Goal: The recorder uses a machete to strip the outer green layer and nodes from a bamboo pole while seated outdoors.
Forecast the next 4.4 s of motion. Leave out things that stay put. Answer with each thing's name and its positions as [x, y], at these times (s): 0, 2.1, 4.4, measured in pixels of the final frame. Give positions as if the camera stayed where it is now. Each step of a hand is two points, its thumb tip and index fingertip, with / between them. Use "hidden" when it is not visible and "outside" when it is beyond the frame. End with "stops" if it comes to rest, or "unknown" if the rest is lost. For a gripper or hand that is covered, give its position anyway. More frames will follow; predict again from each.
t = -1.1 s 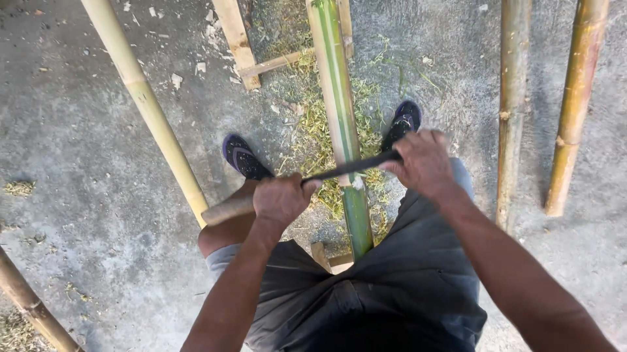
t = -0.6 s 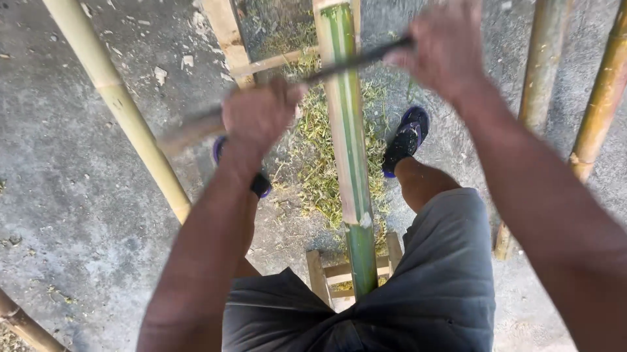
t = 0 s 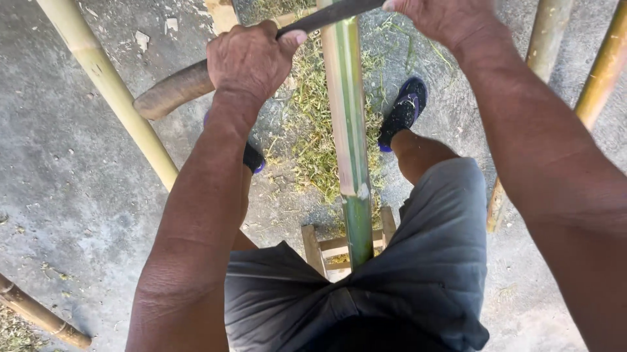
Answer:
machete with wooden handle: [292, 29] [298, 8] [281, 8]
left hand: [303, 35]/[274, 45] [301, 18]/[271, 32] [287, 20]/[259, 30]

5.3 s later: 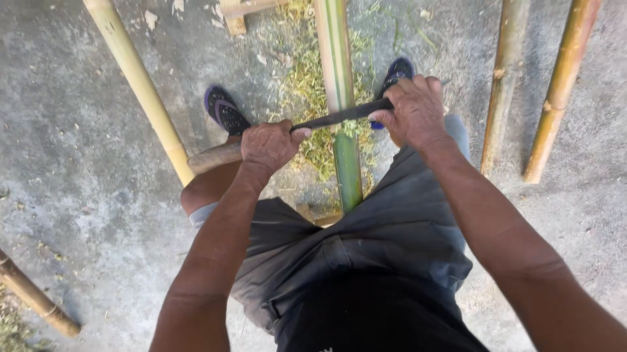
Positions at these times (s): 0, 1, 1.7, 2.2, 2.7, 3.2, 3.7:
machete with wooden handle: [313, 123] [313, 127] outside outside outside [304, 102] [311, 88]
left hand: [310, 131]/[288, 135] [310, 131]/[286, 137] outside outside [289, 5]/[268, 25] [297, 111]/[276, 126] [304, 95]/[282, 116]
right hand: [368, 117]/[389, 102] [373, 122]/[391, 104] outside outside outside [358, 93]/[381, 78] [365, 84]/[383, 69]

